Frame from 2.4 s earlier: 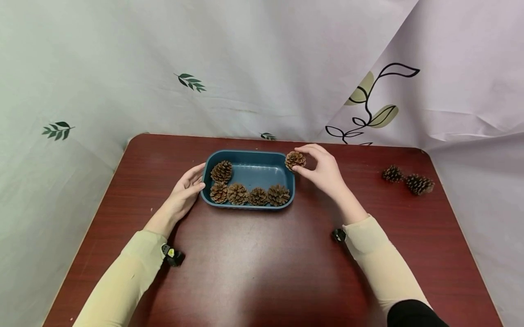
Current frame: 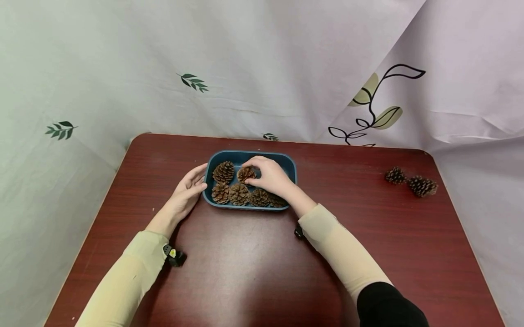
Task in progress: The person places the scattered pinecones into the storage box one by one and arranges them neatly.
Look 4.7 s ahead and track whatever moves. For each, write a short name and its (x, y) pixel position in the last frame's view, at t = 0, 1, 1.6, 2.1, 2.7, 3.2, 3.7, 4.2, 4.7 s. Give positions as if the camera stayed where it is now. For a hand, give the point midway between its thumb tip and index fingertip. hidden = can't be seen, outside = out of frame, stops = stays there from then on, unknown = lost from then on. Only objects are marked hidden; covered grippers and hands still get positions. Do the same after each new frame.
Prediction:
right hand: (238, 175) (233, 175) (242, 172) (257, 173) (274, 174) (288, 174) (309, 177) (327, 180) (343, 182)

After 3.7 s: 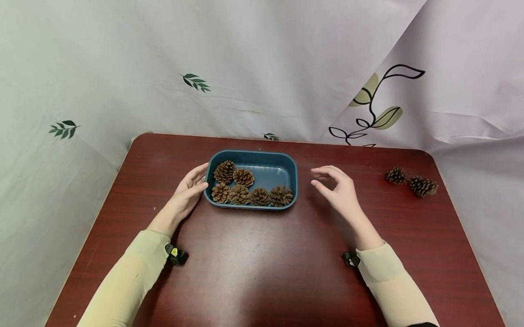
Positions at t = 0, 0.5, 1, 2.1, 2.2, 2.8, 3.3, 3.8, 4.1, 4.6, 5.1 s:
right hand: (310, 176) (328, 179) (343, 181) (375, 182) (378, 181) (395, 179) (405, 177) (410, 174) (407, 173) (399, 174) (398, 174)

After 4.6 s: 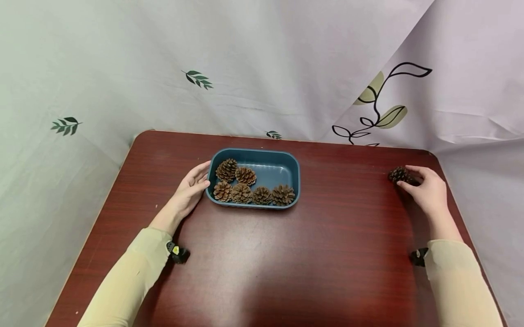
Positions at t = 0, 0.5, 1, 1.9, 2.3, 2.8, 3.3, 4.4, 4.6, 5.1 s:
small brown pinecone: (398, 174) (398, 175) (396, 173) (379, 168) (366, 169) (350, 170) (333, 173) (300, 179) (293, 179) (280, 175)
right hand: (403, 174) (402, 174) (401, 172) (379, 167) (366, 167) (350, 168) (333, 172) (297, 178) (290, 178) (276, 174)

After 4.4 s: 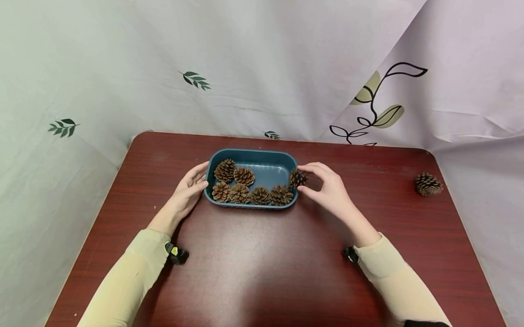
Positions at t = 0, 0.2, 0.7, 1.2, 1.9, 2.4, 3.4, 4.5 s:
small brown pinecone: (298, 179) (291, 179) (278, 175) (270, 175) (267, 177) (264, 177) stops
right hand: (295, 178) (288, 178) (274, 174) (264, 174) (257, 177) (254, 177) (277, 171) (349, 176)

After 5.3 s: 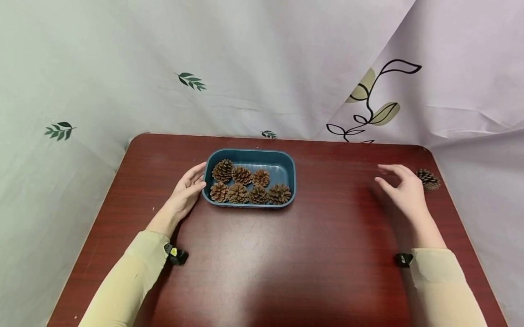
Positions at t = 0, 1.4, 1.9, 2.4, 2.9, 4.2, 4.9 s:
large brown pinecone: (427, 179) (427, 179) (425, 178) (425, 177) (425, 176) (409, 172) (385, 165)
right hand: (378, 172) (422, 169) (423, 169) (423, 170) (421, 172) (402, 167) (377, 162)

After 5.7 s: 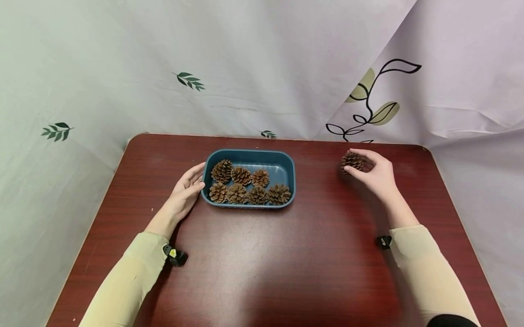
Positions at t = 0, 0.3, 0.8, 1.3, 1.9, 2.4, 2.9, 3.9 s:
large brown pinecone: (355, 163) (344, 162) (326, 161) (304, 158) (284, 162) (279, 166) (278, 169) (276, 172)
right hand: (347, 159) (338, 158) (318, 156) (295, 154) (273, 159) (268, 163) (268, 167) (269, 171)

